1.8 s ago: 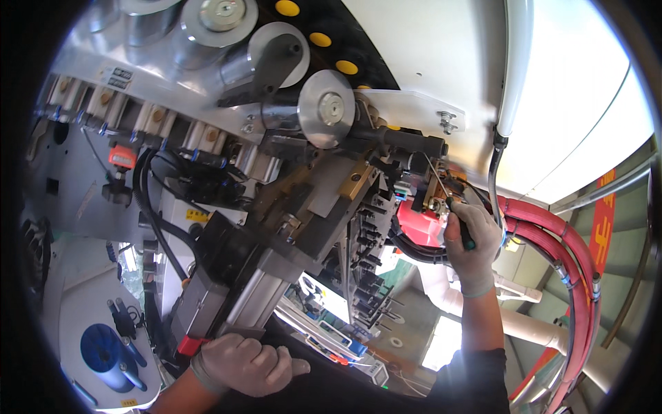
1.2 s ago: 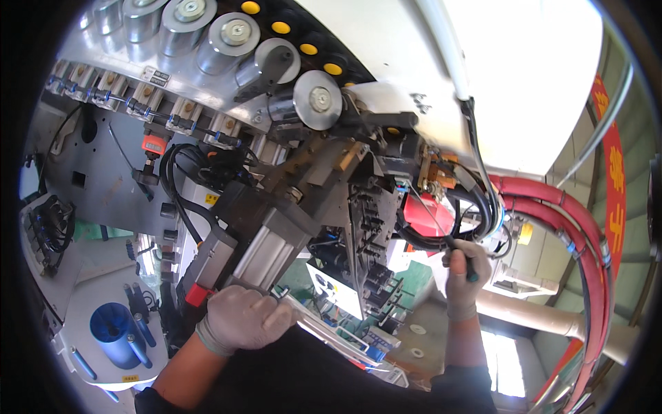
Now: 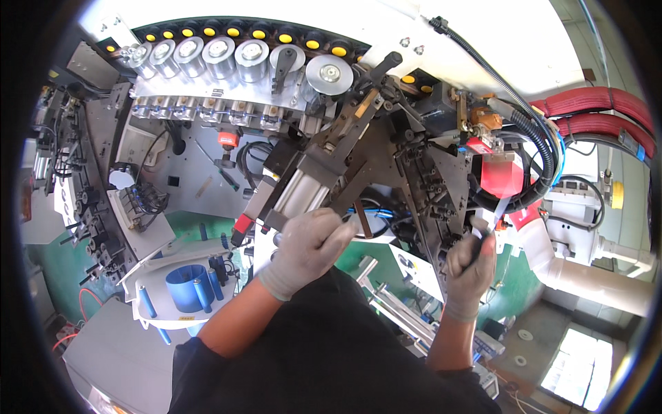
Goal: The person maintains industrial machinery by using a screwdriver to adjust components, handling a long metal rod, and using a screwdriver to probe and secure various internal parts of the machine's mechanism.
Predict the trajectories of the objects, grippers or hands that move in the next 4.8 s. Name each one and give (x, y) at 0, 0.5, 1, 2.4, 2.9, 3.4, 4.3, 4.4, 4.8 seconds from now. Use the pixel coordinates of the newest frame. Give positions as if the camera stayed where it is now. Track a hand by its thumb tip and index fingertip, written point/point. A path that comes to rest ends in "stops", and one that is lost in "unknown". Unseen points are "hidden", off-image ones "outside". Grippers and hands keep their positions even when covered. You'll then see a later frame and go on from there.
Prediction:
screwdriver with green and black handle: (489, 229) (431, 158) (437, 153) (440, 173) (440, 165) (441, 163) (429, 158) (430, 157) (426, 149)
left hand: (348, 232)/(331, 238) (326, 239)/(331, 218) (332, 248)/(336, 235) (331, 252)/(334, 235) (307, 239)/(325, 222) (301, 239)/(316, 223) (286, 229)/(298, 218) (285, 228)/(298, 217) (282, 229)/(292, 218)
right hand: (487, 235)/(467, 221) (435, 158)/(427, 145) (436, 160)/(440, 149) (446, 180)/(432, 174) (445, 171)/(447, 165) (445, 173)/(445, 161) (435, 167)/(432, 164) (435, 165)/(432, 163) (430, 154)/(426, 154)

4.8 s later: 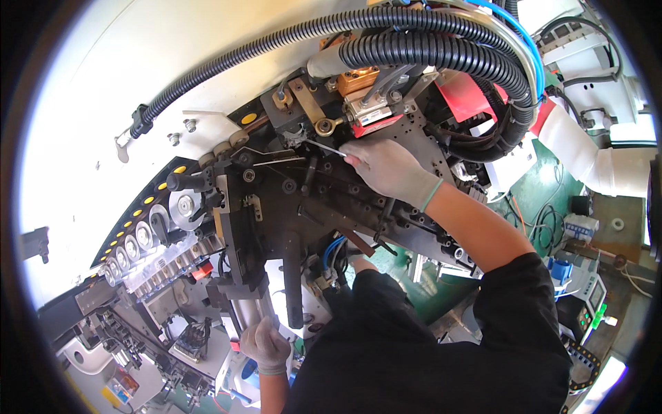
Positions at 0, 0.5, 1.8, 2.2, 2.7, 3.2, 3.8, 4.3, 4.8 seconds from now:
screwdriver with green and black handle: (343, 155) (336, 157) (360, 159) (346, 153) (349, 155) (350, 157) (357, 164) (359, 159) (345, 157)
right hand: (351, 159)/(351, 158) (351, 168)/(349, 166) (387, 173)/(379, 168) (372, 162)/(364, 154) (376, 164)/(370, 157) (376, 170)/(372, 168) (374, 173)/(377, 171) (372, 168)/(374, 167) (369, 166)/(367, 164)

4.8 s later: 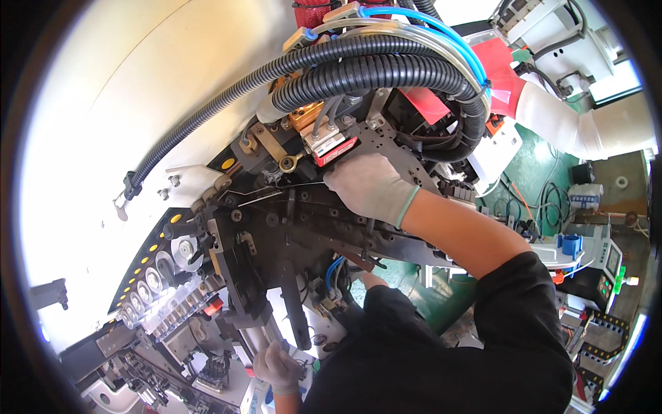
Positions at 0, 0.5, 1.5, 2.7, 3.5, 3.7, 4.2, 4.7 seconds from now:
left hand: (275, 351)/(272, 342) (282, 353)/(280, 345) (285, 353)/(281, 345) (278, 354)/(277, 347) (282, 355)/(279, 348) (294, 355)/(289, 352) stops

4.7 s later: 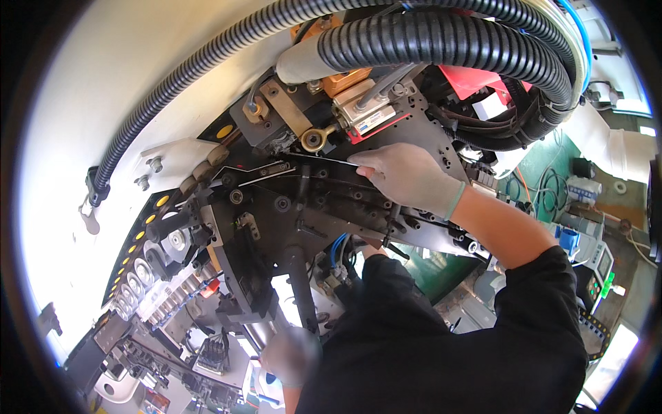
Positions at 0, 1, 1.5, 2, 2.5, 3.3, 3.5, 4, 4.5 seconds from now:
screwdriver with green and black handle: (354, 165) (347, 165) (353, 164) (349, 159) (351, 153) (352, 231) (335, 221) (336, 198) (320, 207)
left hand: (305, 339)/(299, 336) (283, 342)/(279, 332) (285, 342)/(282, 334) (282, 340)/(279, 332) (274, 334)/(270, 325) (280, 339)/(280, 330) (285, 339)/(283, 332) stops
right hand: (365, 170)/(357, 162) (366, 173)/(360, 172) (371, 169)/(367, 170) (369, 165)/(363, 166) (364, 161)/(363, 158) (349, 215)/(326, 200) (329, 198)/(312, 194) (327, 183)/(305, 188) (308, 190)/(296, 205)

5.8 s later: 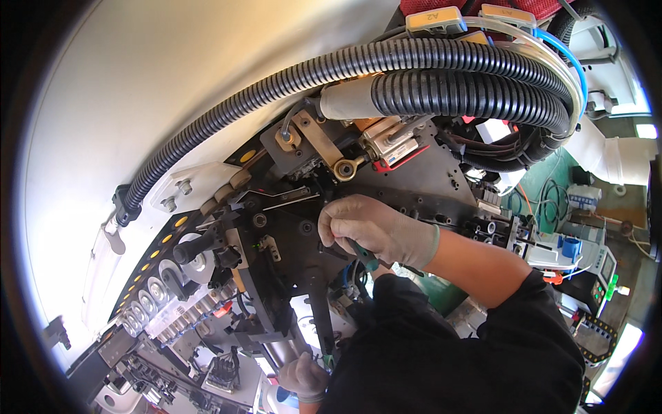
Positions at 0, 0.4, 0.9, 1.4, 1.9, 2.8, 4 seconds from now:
screwdriver with green and black handle: (351, 243) (355, 229) (367, 206) (384, 211) (383, 185) (408, 191) (381, 155)
left hand: (306, 359)/(303, 354) (306, 358)/(304, 353) (304, 359)/(302, 352) (302, 360)/(301, 352) (299, 361)/(301, 352) (309, 342)/(305, 335) (340, 322)/(328, 305)
right hand: (331, 232)/(330, 248) (337, 215)/(327, 235) (397, 248)/(358, 205) (368, 218)/(366, 199) (403, 170)/(377, 173) (394, 182)/(381, 186) (397, 142)/(368, 152)

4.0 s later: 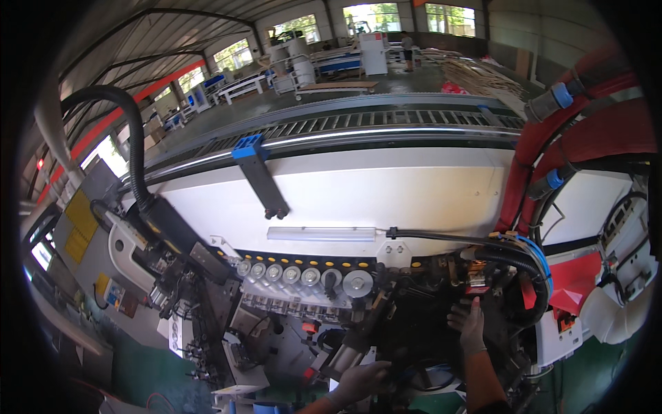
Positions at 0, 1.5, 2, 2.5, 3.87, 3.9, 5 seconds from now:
screwdriver with green and black handle: (469, 303) (462, 311) (459, 313) (458, 313) (445, 317) (444, 316) (449, 320)
left hand: (383, 377)/(388, 363) (376, 374)/(377, 372) (369, 366)/(375, 358) (368, 365)/(374, 357) (372, 362)/(378, 355) (373, 360)/(379, 354) (441, 323)/(449, 306)
right hand: (479, 296)/(463, 302) (459, 301)/(453, 302) (454, 308)/(450, 305) (453, 308)/(450, 306) (442, 314)/(444, 308) (441, 314)/(443, 308) (445, 318)/(447, 313)

